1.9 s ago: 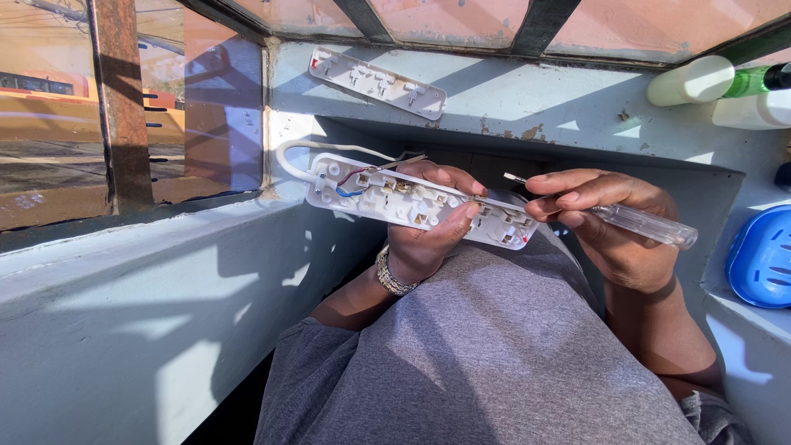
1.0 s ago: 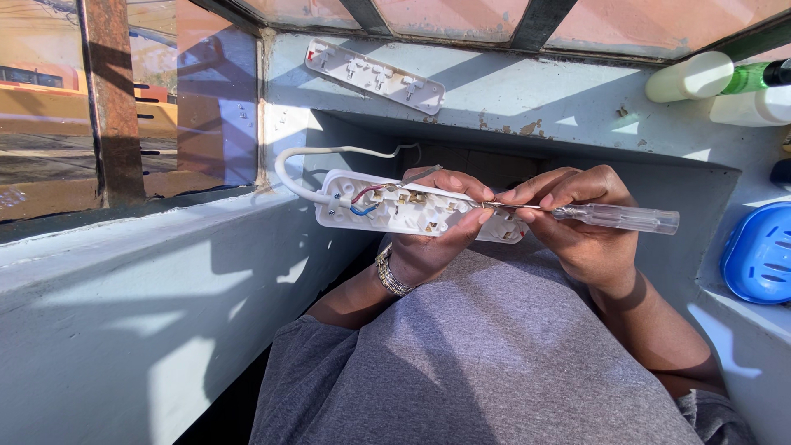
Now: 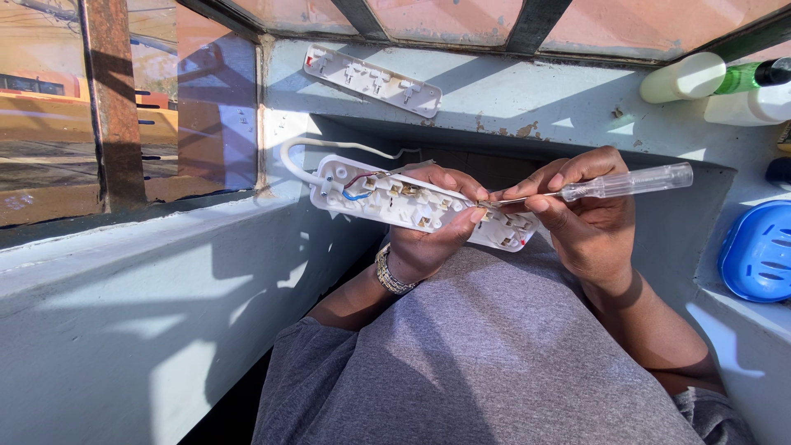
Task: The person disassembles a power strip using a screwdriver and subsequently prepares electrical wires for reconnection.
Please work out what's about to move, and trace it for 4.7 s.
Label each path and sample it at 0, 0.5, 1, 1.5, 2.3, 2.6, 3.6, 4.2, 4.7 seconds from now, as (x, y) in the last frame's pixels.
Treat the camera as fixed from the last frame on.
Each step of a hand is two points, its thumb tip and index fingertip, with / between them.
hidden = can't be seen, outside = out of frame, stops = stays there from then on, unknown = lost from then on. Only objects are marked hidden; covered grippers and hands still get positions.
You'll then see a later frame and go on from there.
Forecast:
open white power strip with cord: (423, 204) (419, 209) (417, 213) (426, 209) (430, 204) (432, 202) (430, 203) (424, 184) (422, 190)
clear-handled screwdriver: (596, 188) (579, 228) (576, 239) (595, 229) (572, 240) (555, 248) (545, 255) (627, 217) (552, 228)
left hand: (476, 215)/(452, 183) (473, 217)/(446, 186) (471, 220)/(445, 192) (477, 217)/(454, 187) (457, 231)/(453, 177) (460, 232)/(454, 174) (448, 213)/(447, 175) (450, 186)/(441, 151) (452, 192)/(449, 162)
right hand: (535, 199)/(561, 182) (522, 215)/(551, 205) (518, 224)/(545, 217) (516, 204)/(517, 182) (499, 214)/(507, 196) (488, 216)/(500, 199) (491, 218)/(490, 192) (559, 193)/(560, 179) (491, 224)/(511, 205)

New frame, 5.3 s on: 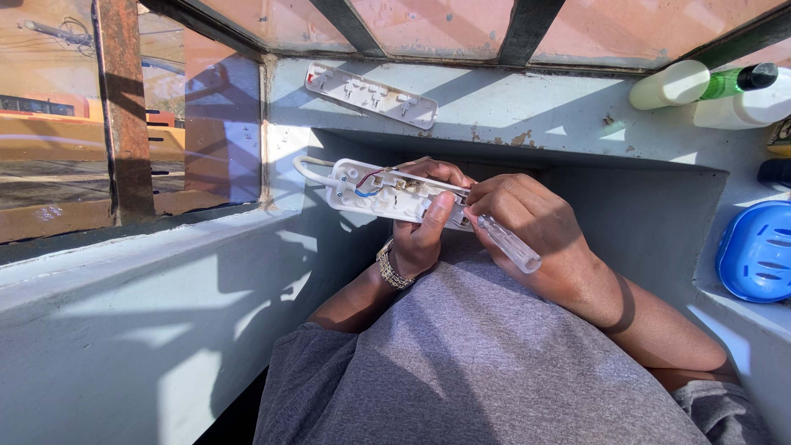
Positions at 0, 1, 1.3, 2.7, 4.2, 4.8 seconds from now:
open white power strip with cord: (428, 200) (422, 206) (415, 198) (397, 187) (409, 203) (416, 193)
clear-handled screwdriver: (497, 234) (526, 246) (542, 223) (620, 219) (547, 248) (544, 206)
left hand: (446, 200)/(445, 171) (446, 203)/(440, 175) (439, 191)/(434, 167) (415, 175)/(408, 152) (427, 200)/(419, 180) (437, 187)/(449, 171)
right hand: (468, 220)/(479, 211) (486, 233)/(502, 218) (490, 221)/(510, 211) (540, 213)/(559, 203) (481, 229)/(505, 217) (479, 211)/(497, 199)

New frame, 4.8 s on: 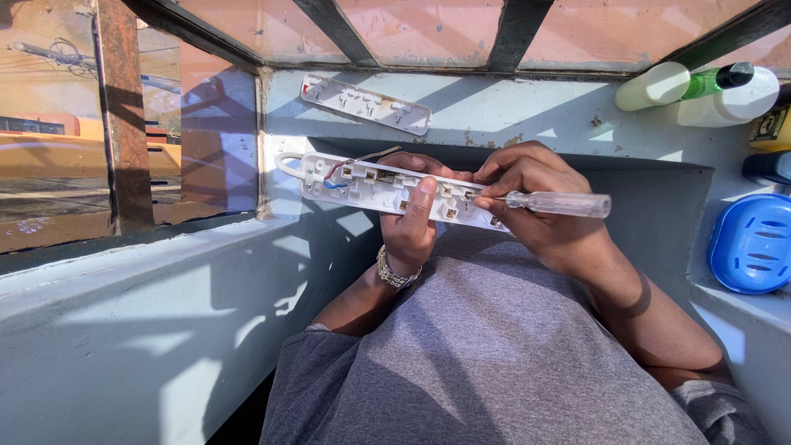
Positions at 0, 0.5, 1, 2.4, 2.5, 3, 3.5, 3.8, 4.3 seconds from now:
open white power strip with cord: (413, 194) (417, 207) (440, 188) (449, 200) (449, 201) (456, 207) (467, 213) (469, 219) (458, 210)
clear-handled screwdriver: (539, 201) (573, 232) (563, 205) (581, 216) (588, 214) (564, 232) (546, 270) (539, 286) (574, 238)
left hand: (433, 188)/(444, 172) (433, 203)/(428, 181) (422, 189)/(440, 148) (426, 192)/(434, 163) (429, 192)/(433, 163) (443, 206)/(438, 172) (449, 222)/(442, 189) (451, 229)/(437, 202) (437, 214)/(432, 176)
right hand: (475, 209)/(493, 196) (516, 204)/(497, 195) (505, 191)/(491, 185) (518, 206)/(531, 182) (527, 209)/(544, 184) (503, 222)/(522, 203) (493, 241)/(506, 227) (490, 253)/(501, 244) (506, 227)/(528, 213)

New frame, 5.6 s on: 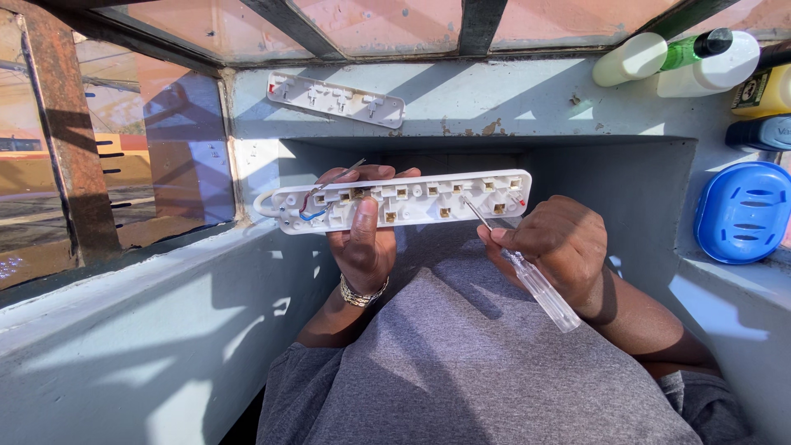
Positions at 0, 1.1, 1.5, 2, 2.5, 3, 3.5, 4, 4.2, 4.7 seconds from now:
open white power strip with cord: (403, 203) (397, 188) (404, 190) (403, 189) (405, 191) (402, 203) (401, 200) (402, 204) (402, 202) (404, 196)
clear-handled screwdriver: (525, 269) (577, 261) (572, 245) (612, 220) (641, 171) (649, 191) (634, 199) (628, 217) (618, 218) (570, 225)
left hand: (373, 209)/(352, 171) (359, 192)/(345, 152) (367, 194)/(352, 150) (365, 189)/(350, 149) (375, 190)/(361, 160) (372, 205)/(355, 169) (374, 203)/(354, 164) (379, 206)/(355, 178) (383, 203)/(363, 176) (386, 198)/(365, 165)
right hand: (477, 234)/(503, 233) (526, 218)/(562, 228) (521, 202)/(557, 204) (556, 202)/(580, 190) (582, 180)/(602, 168) (581, 200)/(603, 187) (567, 195)/(583, 186) (559, 207)/(582, 198) (549, 203)/(571, 194) (516, 196)/(533, 189)

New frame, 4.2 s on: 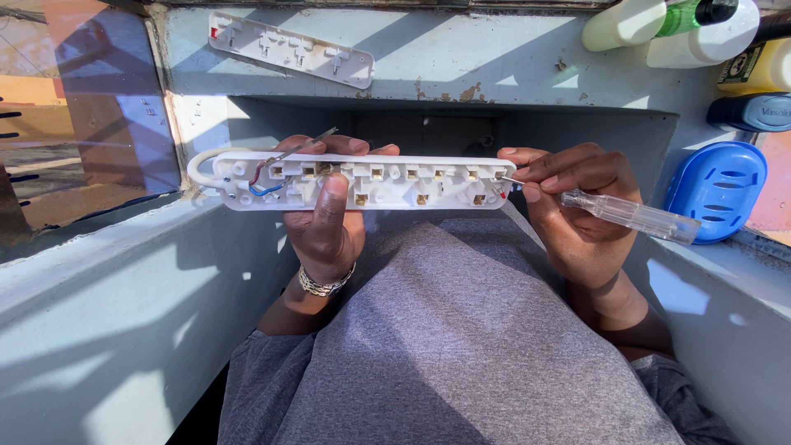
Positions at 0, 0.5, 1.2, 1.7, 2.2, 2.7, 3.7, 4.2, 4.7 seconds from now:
open white power strip with cord: (366, 182) (368, 174) (373, 171) (371, 174) (381, 176) (382, 179) (385, 178) (392, 170) (398, 171)
clear-handled screwdriver: (603, 208) (551, 213) (559, 222) (535, 225) (530, 230) (509, 230) (488, 228) (500, 217) (481, 216)
left hand: (344, 181)/(320, 148) (348, 176)/(322, 135) (346, 173)/(328, 132) (348, 172)/(327, 131) (358, 175)/(344, 137) (360, 174)/(342, 134) (369, 170)/(352, 135) (373, 166)/(363, 125) (384, 171)/(370, 135)
right hand: (530, 187)/(555, 179) (494, 177)/(514, 172) (483, 190)/(506, 183) (472, 188)/(491, 185) (458, 205)/(478, 191) (456, 201)/(462, 193) (438, 194)/(443, 187) (429, 203)/(441, 188) (423, 187)/(434, 181)

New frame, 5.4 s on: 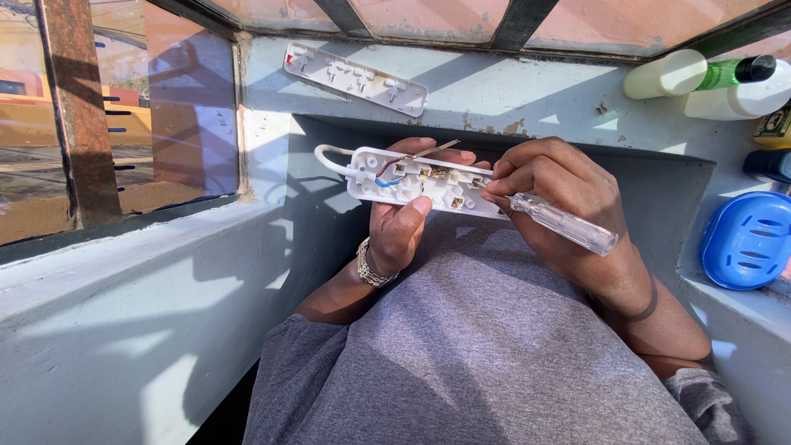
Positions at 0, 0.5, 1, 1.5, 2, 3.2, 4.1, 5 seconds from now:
open white power strip with cord: (455, 188) (452, 186) (464, 193) (454, 197) (451, 201) (444, 199) (427, 216) (373, 331)
clear-handled screwdriver: (546, 215) (571, 217) (530, 226) (518, 252) (509, 255) (549, 215) (487, 207) (363, 303)
left hand: (427, 202)/(428, 143) (434, 195)/(432, 147) (451, 211)/(465, 179) (448, 204)/(456, 170) (441, 201)/(436, 165) (434, 186)/(428, 167) (434, 201)/(421, 182) (375, 353)/(333, 318)
right hand: (482, 192)/(504, 188) (492, 201)/(513, 188) (478, 204)/(491, 193) (470, 210)/(479, 209) (465, 221)/(474, 215) (498, 169)/(486, 160) (441, 225)/(432, 197) (357, 333)/(357, 319)

